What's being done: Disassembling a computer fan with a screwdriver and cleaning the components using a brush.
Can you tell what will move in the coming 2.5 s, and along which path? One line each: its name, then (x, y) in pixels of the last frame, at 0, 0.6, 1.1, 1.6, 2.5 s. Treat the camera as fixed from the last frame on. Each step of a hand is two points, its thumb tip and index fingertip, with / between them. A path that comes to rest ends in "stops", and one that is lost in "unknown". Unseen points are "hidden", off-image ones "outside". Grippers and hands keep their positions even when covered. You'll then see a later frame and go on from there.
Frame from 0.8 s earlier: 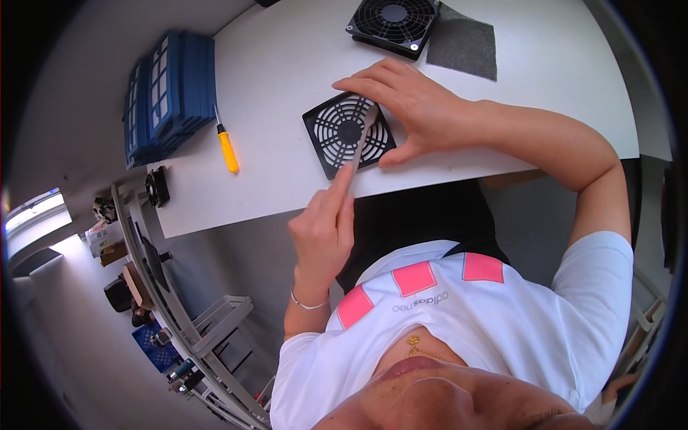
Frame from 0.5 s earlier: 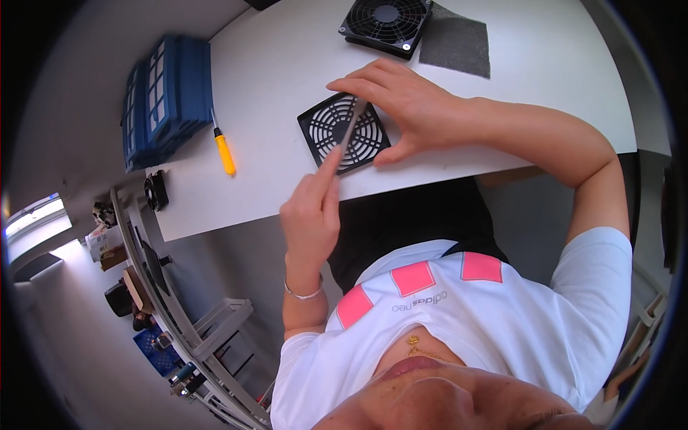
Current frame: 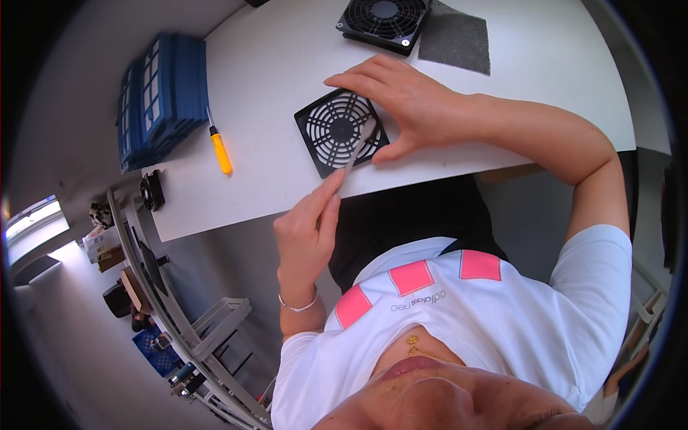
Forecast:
small translucent toothbrush: (355, 155) (356, 158) (350, 147) (347, 148) (313, 140)
left hand: (330, 196)/(333, 173) (335, 201)/(341, 174) (330, 190)/(336, 161) (324, 193)/(331, 165) (301, 180)/(301, 151)

